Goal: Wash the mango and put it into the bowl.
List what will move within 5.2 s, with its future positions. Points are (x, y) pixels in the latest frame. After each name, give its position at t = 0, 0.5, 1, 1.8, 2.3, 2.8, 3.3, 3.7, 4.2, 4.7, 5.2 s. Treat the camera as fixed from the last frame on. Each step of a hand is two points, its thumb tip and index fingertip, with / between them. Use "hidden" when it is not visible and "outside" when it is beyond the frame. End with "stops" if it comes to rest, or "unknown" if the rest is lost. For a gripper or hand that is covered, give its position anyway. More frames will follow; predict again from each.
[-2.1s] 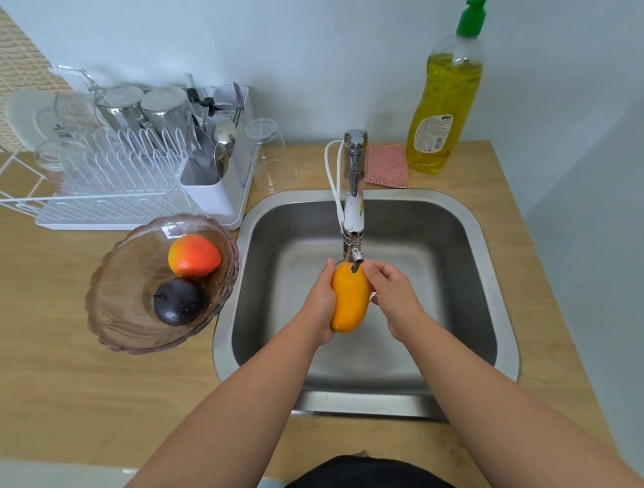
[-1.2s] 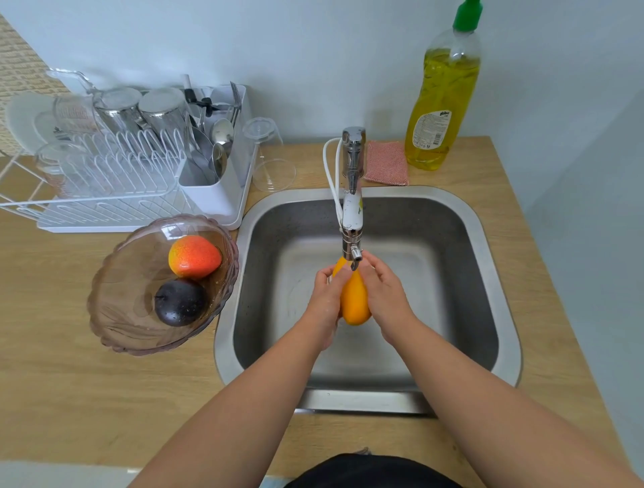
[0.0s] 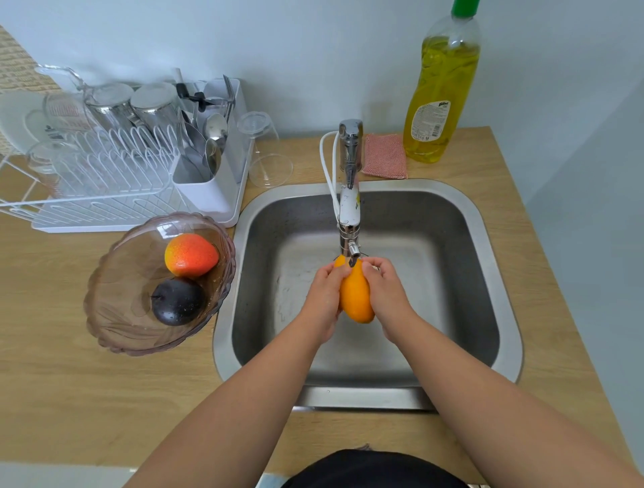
yellow mango: (355, 291) (350, 287) (349, 287) (344, 286) (357, 292) (339, 290) (344, 288) (329, 300) (319, 310) (322, 317) (291, 310)
left hand: (350, 265)/(344, 263) (340, 253)/(344, 266) (328, 260)/(338, 250) (323, 252)/(340, 253) (349, 261)/(352, 253) (314, 264)/(321, 269) (337, 261)/(332, 265) (323, 275)/(311, 276) (304, 299)/(288, 287) (300, 303)/(290, 292) (275, 309)/(251, 272)
right hand: (362, 261)/(361, 260) (346, 279)/(356, 256) (357, 277)/(356, 270) (352, 280)/(348, 274) (368, 261)/(360, 268) (335, 304)/(349, 263) (353, 279)/(351, 261) (340, 307)/(345, 300) (339, 334)/(340, 301) (340, 337)/(340, 307) (318, 343)/(311, 298)

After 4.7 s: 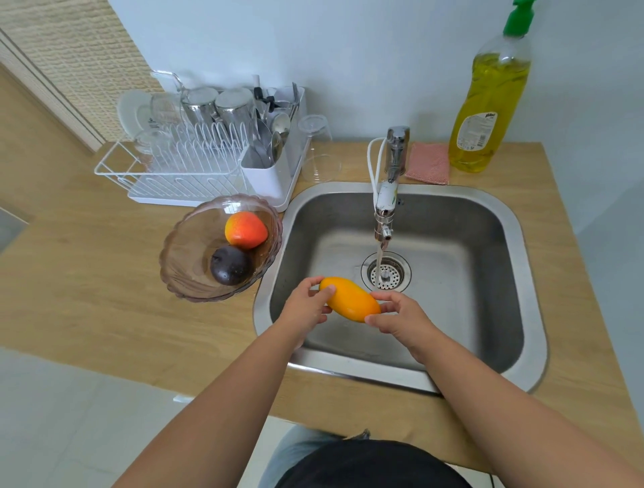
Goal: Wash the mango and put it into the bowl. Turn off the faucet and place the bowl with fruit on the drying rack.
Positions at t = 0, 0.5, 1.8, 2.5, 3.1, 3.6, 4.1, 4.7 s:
yellow mango: (350, 300) (324, 282) (192, 252) (196, 250) (200, 246) stops
left hand: (332, 284)/(324, 275) (310, 277)/(294, 244) (195, 237)/(205, 216) (200, 237)/(212, 214) (201, 228)/(212, 205) (311, 203)/(326, 183) (387, 141)/(393, 137) (402, 131)/(402, 135)
right hand: (364, 320)/(368, 294) (344, 316)/(343, 276) (180, 278)/(203, 226) (185, 276)/(202, 227) (197, 255)/(219, 225) (345, 216)/(355, 180) (384, 205)/(380, 183) (385, 203)/(379, 184)

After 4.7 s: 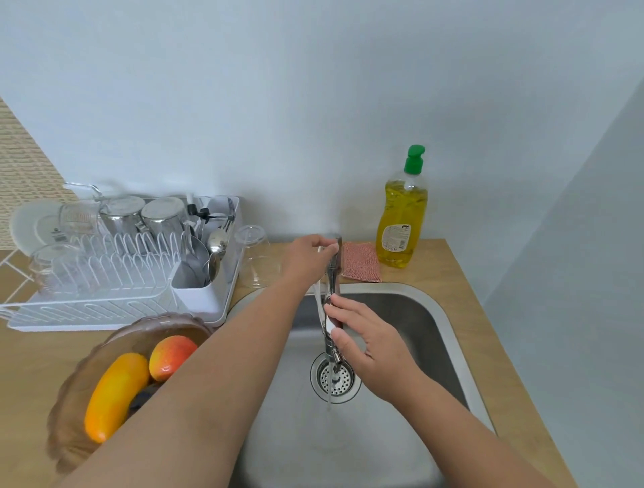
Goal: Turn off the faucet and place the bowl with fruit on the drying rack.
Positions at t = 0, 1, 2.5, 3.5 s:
yellow mango: (116, 395) (116, 395) (15, 335) (80, 261)
tinted glass bowl: (139, 397) (139, 397) (43, 334) (97, 256)
red-orange round fruit: (172, 358) hidden (104, 293) (134, 234)
dark purple round fruit: (144, 399) hidden (68, 351) (118, 265)
left hand: (337, 243)/(337, 247) (229, 310)/(235, 303) outside (36, 261)/(41, 245)
right hand: (334, 329)/(324, 305) (267, 360)/(253, 331) (132, 335)/(154, 301) (139, 276)/(173, 249)

